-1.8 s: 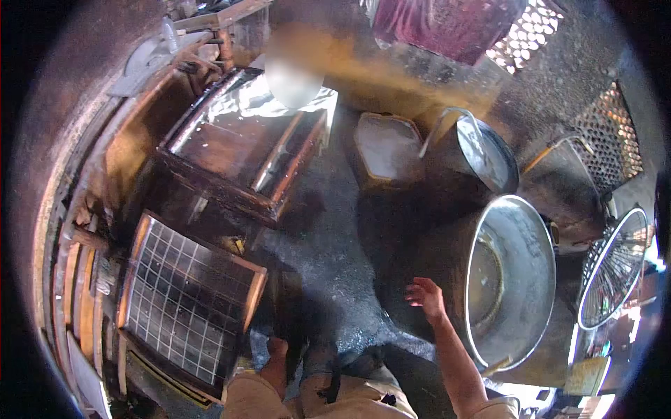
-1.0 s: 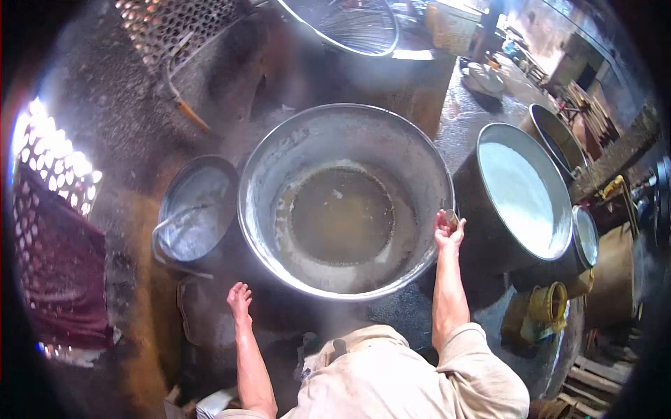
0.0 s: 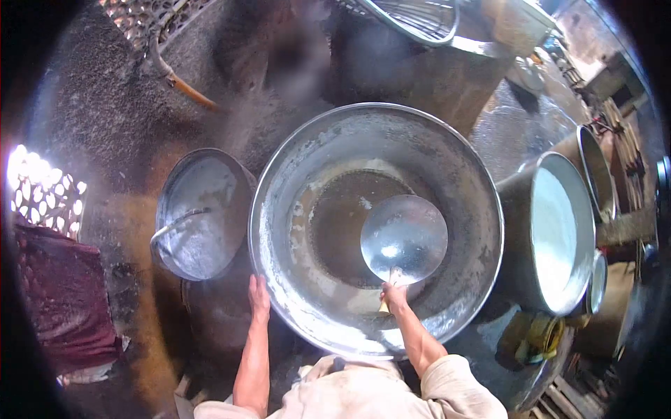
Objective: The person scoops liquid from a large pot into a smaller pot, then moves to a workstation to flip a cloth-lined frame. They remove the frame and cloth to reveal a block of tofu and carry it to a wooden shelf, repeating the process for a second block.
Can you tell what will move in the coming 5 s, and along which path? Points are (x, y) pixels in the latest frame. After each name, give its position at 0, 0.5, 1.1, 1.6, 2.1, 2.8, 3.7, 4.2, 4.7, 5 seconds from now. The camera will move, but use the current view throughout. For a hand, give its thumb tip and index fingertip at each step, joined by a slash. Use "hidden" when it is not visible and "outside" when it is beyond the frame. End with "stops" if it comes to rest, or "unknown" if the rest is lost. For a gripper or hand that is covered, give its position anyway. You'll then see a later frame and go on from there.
metal ladle with wooden handle: (404, 243) (397, 189) (364, 228) (476, 313) (419, 203) (368, 223) (497, 339) (413, 185) (375, 218) (360, 220)
right hand: (388, 278)/(390, 277) (413, 227)/(424, 222) (363, 283)/(365, 282) (423, 346)/(423, 344) (421, 254)/(424, 255) (381, 267)/(382, 264) (437, 350)/(439, 349) (425, 235)/(428, 232) (395, 254)/(394, 249) (365, 272)/(366, 272)

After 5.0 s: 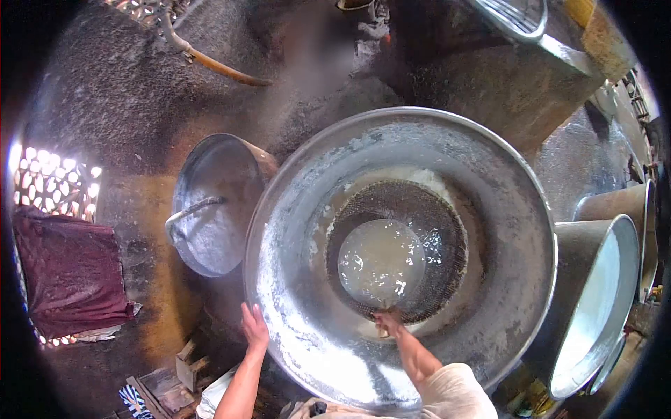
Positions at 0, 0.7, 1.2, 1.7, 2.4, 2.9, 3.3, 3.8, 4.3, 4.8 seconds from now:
metal ladle with wooden handle: (382, 266) outside (454, 246) (407, 255) (447, 342) (482, 408) (227, 329) (262, 339) hidden hidden
left hand: (256, 304)/(246, 299) (257, 304)/(251, 296) (257, 305)/(252, 300) (257, 304)/(246, 301) (256, 306)/(251, 299) (258, 300)/(257, 296) (224, 358)/(227, 352) outside (218, 415)/(217, 416) outside
right hand: (377, 311)/(379, 310) outside (453, 297)/(456, 297) (425, 286)/(424, 284) (403, 386)/(404, 385) outside (287, 345)/(269, 337) (246, 323)/(244, 317) (198, 372)/(194, 365) (224, 414)/(221, 416)

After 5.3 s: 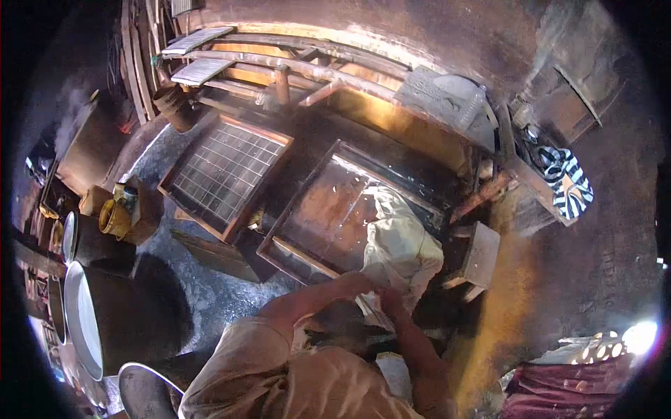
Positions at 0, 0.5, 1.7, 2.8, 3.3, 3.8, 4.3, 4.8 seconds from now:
white cloth: (398, 255) (395, 262) (394, 78) (241, 226) (182, 148) (227, 187) stops
reddish-brown wooden press board: (341, 225) (341, 225) (341, 225) (341, 225) (341, 225) (357, 255) (333, 236) (233, 179)
right hand: (378, 299)/(378, 290) (373, 308)/(378, 302) (472, 256)/(510, 275) (315, 294)/(323, 290) (360, 301)/(366, 294) (394, 331)/(401, 332) (388, 325)/(390, 324) (295, 211)/(297, 211)

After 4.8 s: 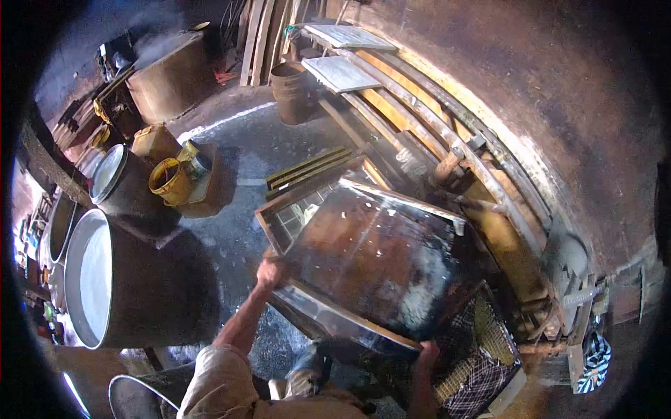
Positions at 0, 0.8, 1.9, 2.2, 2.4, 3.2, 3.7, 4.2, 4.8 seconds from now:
reddish-brown wooden press board: (367, 264) (377, 186) stops
yellow woven mat: (489, 330) (489, 330) (489, 330) (489, 330) (489, 330) (508, 382) (436, 258) (345, 255) (350, 247)
dark plaid cloth: (477, 385) (477, 385) (474, 371) (499, 399) (495, 406) (466, 387) (466, 387) (466, 387) (480, 374)
left hand: (277, 265)/(277, 265) (348, 285)/(342, 271) (373, 348)/(370, 343) (423, 367)/(428, 359) (432, 369)/(438, 355) (539, 386)/(540, 373) (356, 277)/(362, 250) (351, 313)/(353, 301) (416, 352)/(423, 346)
right hand: (426, 341)/(425, 340) (441, 344)/(444, 339) (471, 328)/(476, 314) (458, 399)/(476, 381) (458, 406)/(467, 398) outside (483, 369)/(504, 350) (408, 377)/(412, 371) outside/(470, 415)

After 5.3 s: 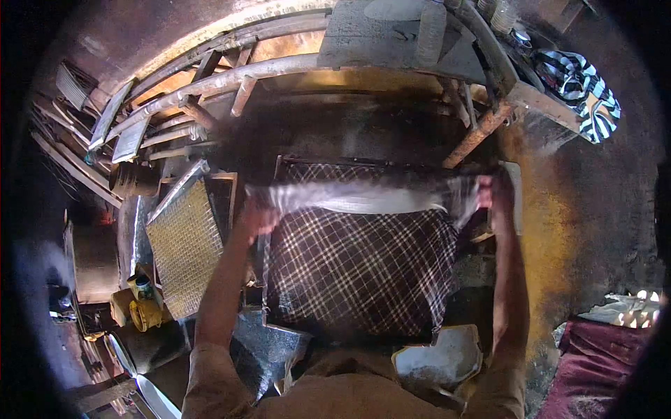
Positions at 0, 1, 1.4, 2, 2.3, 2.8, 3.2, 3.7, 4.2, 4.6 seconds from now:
dark plaid cloth: (362, 257) (341, 296) (331, 370) (349, 333) (349, 333) (258, 245) (271, 268) (278, 258) stops
dark wooden board with battens: (231, 313) (231, 313) (231, 313) (231, 313) (231, 313) (231, 313) (231, 313) (231, 313) (248, 310) (230, 335)
left hand: (259, 198)/(267, 198) (280, 263)/(283, 243) (270, 366)/(275, 361) (259, 266)/(262, 265) (264, 234)/(267, 239) (231, 226)/(239, 226) (249, 290)/(251, 288) (257, 322)/(254, 315) (240, 310)/(240, 309) (238, 340)/(237, 337)
right hand: (493, 179)/(487, 177) (434, 283)/(436, 266) (422, 389)/(416, 385) (455, 280)/(457, 271) (455, 255)/(456, 252) (454, 274)/(454, 270) (445, 318)/(448, 310) (405, 333)/(422, 327) (323, 346)/(335, 334) (333, 356)/(342, 345)

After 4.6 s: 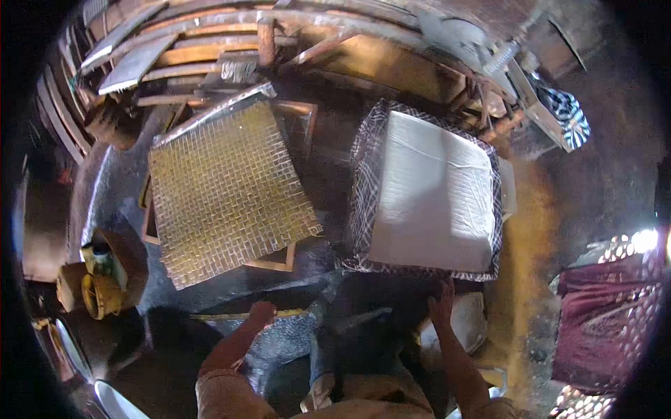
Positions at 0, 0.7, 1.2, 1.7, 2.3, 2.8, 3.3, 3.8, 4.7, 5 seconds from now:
dark plaid cloth: (367, 189) (367, 189) (367, 189) (367, 189) (367, 189) (364, 189) (383, 157) (417, 166) (447, 205) (439, 207)
dark wooden board with battens: (252, 314) (443, 228) (439, 206) (433, 197) (429, 197) (439, 209) (439, 209) (439, 209) (474, 219) (475, 217)
left hand: (272, 317)/(269, 313) (352, 228)/(351, 217) (401, 179)/(385, 179) (408, 183)/(397, 163) (392, 174)/(382, 162) (351, 253)/(349, 247) (361, 272)/(359, 264) (405, 202)/(397, 200) (437, 208)/(425, 199) (514, 246)/(506, 229)
right hand: (430, 297)/(442, 279) (515, 262)/(513, 266) (504, 220)/(501, 227) (489, 201)/(496, 190) (476, 171)/(483, 158) (360, 124)/(359, 120) (409, 72)/(412, 69) (497, 198)/(500, 192) (498, 280)/(495, 277) (505, 279)/(500, 278)

